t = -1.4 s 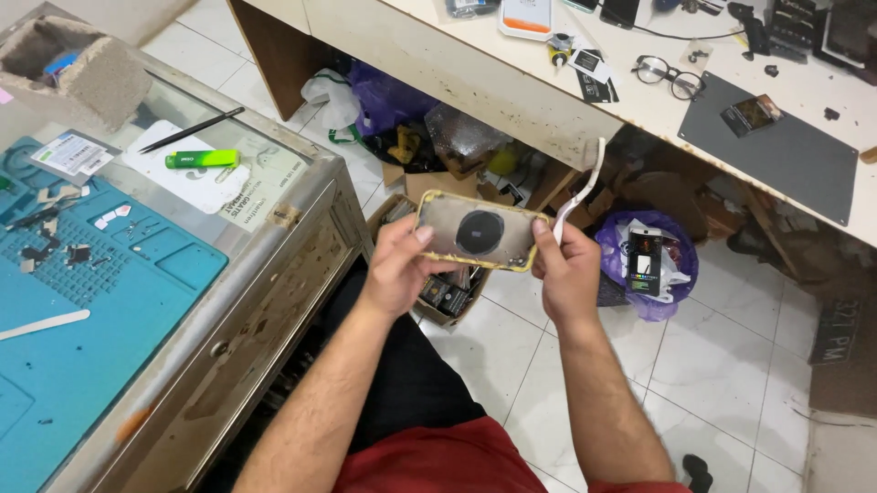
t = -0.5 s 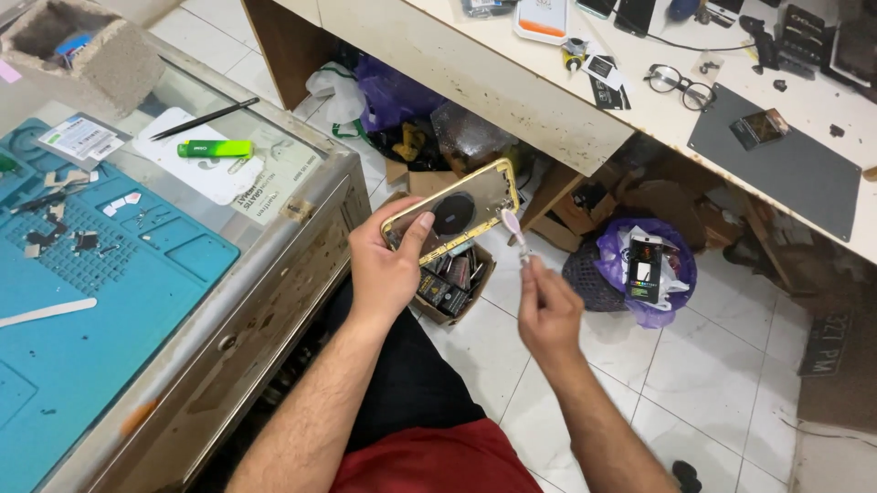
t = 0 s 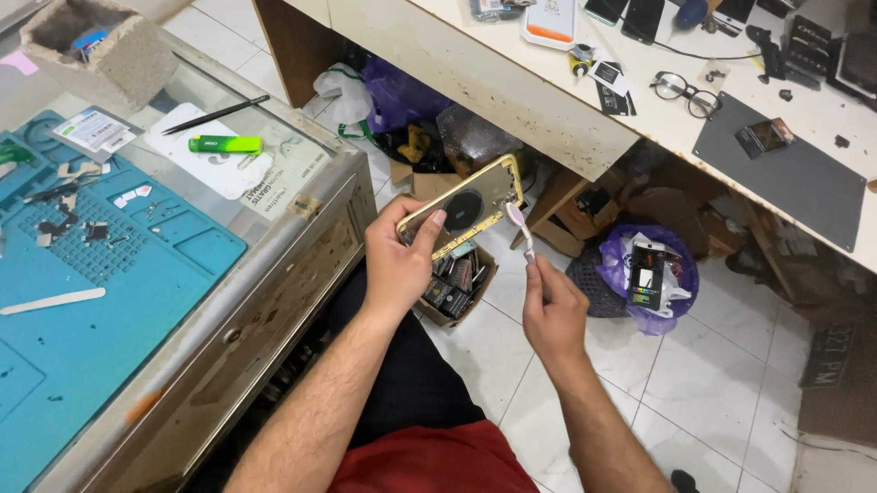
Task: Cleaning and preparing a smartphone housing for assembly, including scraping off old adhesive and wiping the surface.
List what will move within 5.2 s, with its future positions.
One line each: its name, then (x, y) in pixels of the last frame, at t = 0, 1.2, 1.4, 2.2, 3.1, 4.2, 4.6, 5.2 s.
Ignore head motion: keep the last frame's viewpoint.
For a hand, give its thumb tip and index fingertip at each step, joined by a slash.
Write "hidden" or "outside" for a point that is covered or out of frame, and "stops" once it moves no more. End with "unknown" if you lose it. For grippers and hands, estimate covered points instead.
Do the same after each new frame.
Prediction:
yellow smartphone housing: (460, 210) (464, 253) (469, 263) (435, 216) (67, 340) outside outside outside
white and pink toothbrush: (528, 244) (557, 207) (562, 203) (526, 183) (35, 293) outside outside outside
left hand: (439, 213)/(439, 215) (472, 293)/(471, 224) (468, 300)/(482, 236) (423, 230)/(423, 211) outside/(66, 345) outside outside outside
right hand: (532, 266)/(532, 254) (492, 236)/(499, 208) (490, 237)/(508, 185) (473, 213)/(467, 188) (103, 294)/(115, 321) outside outside outside

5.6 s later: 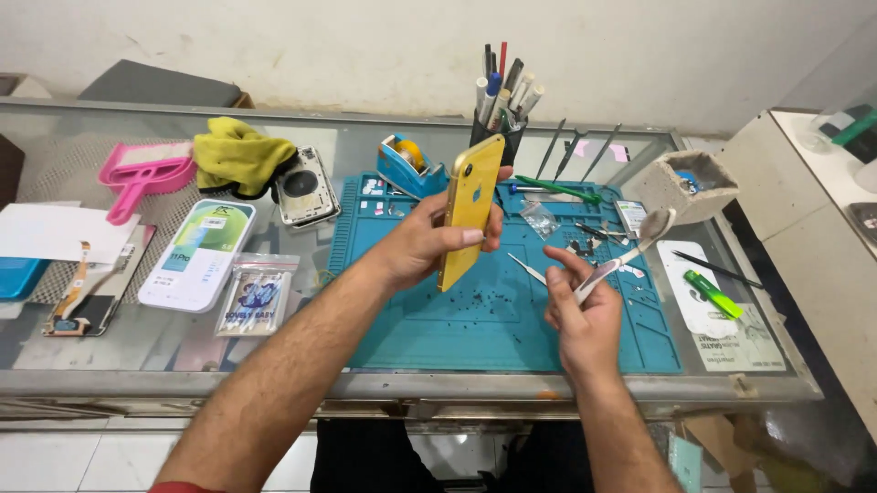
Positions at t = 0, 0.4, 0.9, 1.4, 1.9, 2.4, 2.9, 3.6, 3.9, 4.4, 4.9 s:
yellow smartphone housing: (471, 210) (473, 235) (492, 254) (472, 242) (487, 261) (474, 257) (487, 262) (490, 242) (487, 253) stops
white and pink toothbrush: (615, 264) (611, 245) (633, 220) (664, 263) (695, 312) stops
left hand: (482, 241)/(512, 193) (473, 275)/(513, 226) (467, 298)/(523, 228) (467, 275)/(510, 244) (477, 269)/(524, 230) (496, 247)/(490, 205) (497, 248)/(505, 213) (498, 225)/(489, 184) (495, 232)/(502, 182) (513, 299)/(510, 189) (512, 301)/(512, 189)
right hand: (550, 272)/(546, 249) (569, 266)/(557, 251) (545, 229)/(538, 220) (663, 280)/(664, 275) (605, 265)/(621, 236) (463, 284)/(479, 211) (515, 239)/(492, 223) (524, 225)/(516, 209) (514, 235)/(518, 216) (512, 258)/(507, 231) (527, 247)/(508, 235)

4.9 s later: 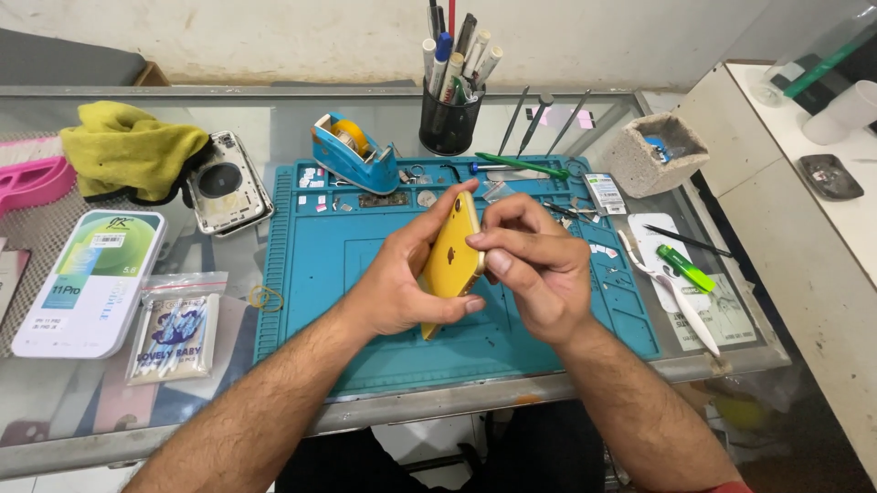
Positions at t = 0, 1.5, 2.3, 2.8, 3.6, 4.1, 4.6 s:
yellow smartphone housing: (451, 260) (433, 267) (430, 252) (383, 213) (377, 186) (411, 245) (415, 248)
silver metal scalpel: (503, 271) (503, 271) (503, 271) (496, 266) (429, 281) (485, 276) (470, 267)
left hand: (484, 317)/(474, 182) (442, 239)/(484, 245) (424, 207)/(478, 236) (390, 217)/(406, 175) (363, 202)/(365, 165) (401, 245)/(415, 218) (407, 248)/(420, 222)
right hand: (498, 255)/(475, 242) (482, 207)/(474, 181) (482, 187)/(478, 176) (521, 279)/(519, 263) (441, 287)/(413, 255) (493, 286)/(480, 266) (490, 266)/(482, 260)

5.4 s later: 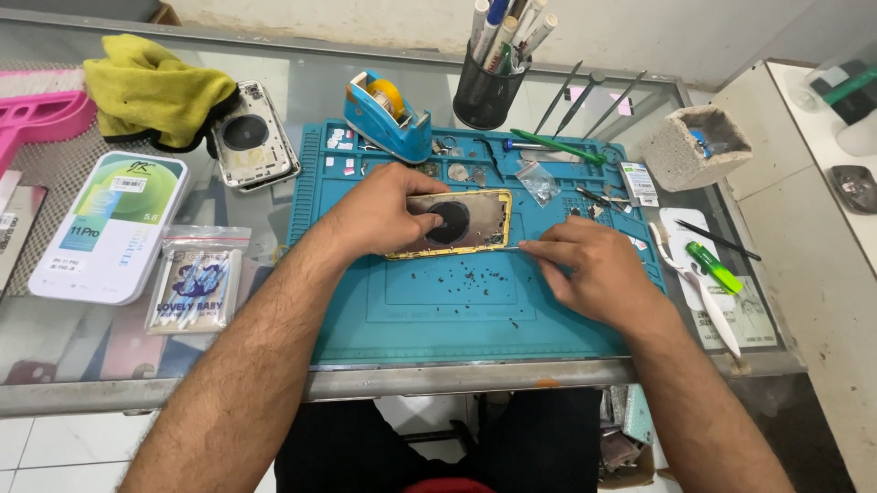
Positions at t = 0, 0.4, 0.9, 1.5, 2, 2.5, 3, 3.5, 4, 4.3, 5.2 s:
silver metal scalpel: (514, 249) (507, 249) (515, 250) (506, 251) (510, 250) (500, 250) (498, 249) (503, 247) (498, 248) (499, 248) (496, 256)
right hand: (540, 253)/(524, 248) (534, 258)/(518, 253) (540, 256)/(525, 252) (533, 260)/(517, 255) (538, 258)/(521, 252) (528, 258)/(508, 255) (528, 259)/(506, 255) (535, 252)/(512, 249) (527, 256)/(507, 253) (531, 255)/(510, 251) (500, 260)/(493, 245)

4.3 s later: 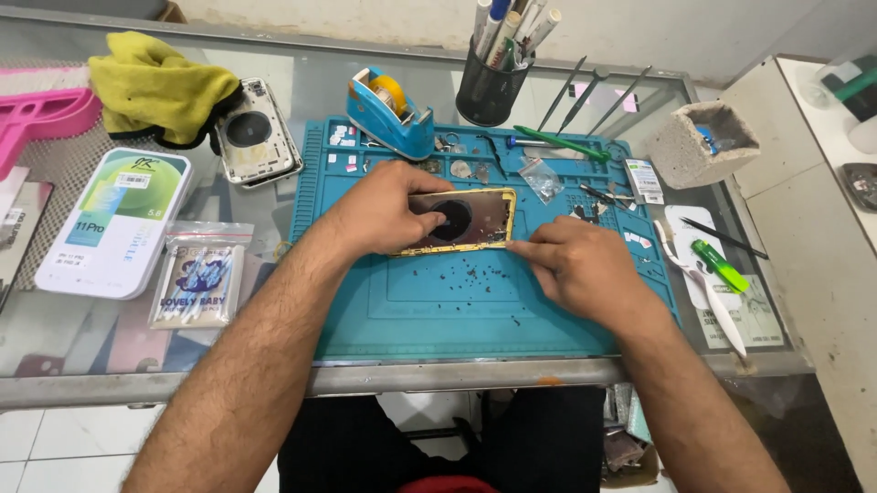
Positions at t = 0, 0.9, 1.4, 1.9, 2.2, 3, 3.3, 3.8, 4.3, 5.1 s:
silver metal scalpel: (500, 245) (498, 253) (516, 252) (509, 271) (492, 251) (473, 252) (474, 251) (473, 250) (471, 252) (479, 251)
right hand: (533, 252)/(512, 248) (501, 257)/(494, 242) (515, 252)/(504, 247) (506, 266)/(493, 264) (508, 253)/(496, 245) (501, 254)/(489, 258) (498, 256)/(486, 256) (496, 252)/(485, 256) (492, 253)/(481, 252) (501, 252)/(490, 250)

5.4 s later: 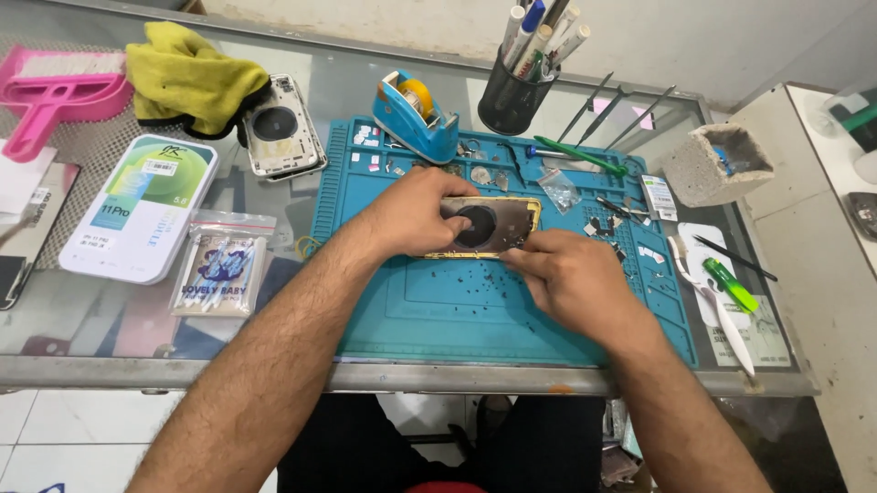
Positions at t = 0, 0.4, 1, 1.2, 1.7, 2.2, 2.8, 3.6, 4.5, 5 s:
right hand: (517, 260)/(507, 260) (507, 259)/(499, 258) (505, 262)/(498, 263) (516, 262)/(508, 261) (506, 261)/(498, 263) (511, 263)/(499, 264) (506, 260)/(486, 256) (507, 262)/(489, 258) (509, 265)/(492, 259) (514, 263)/(497, 257)

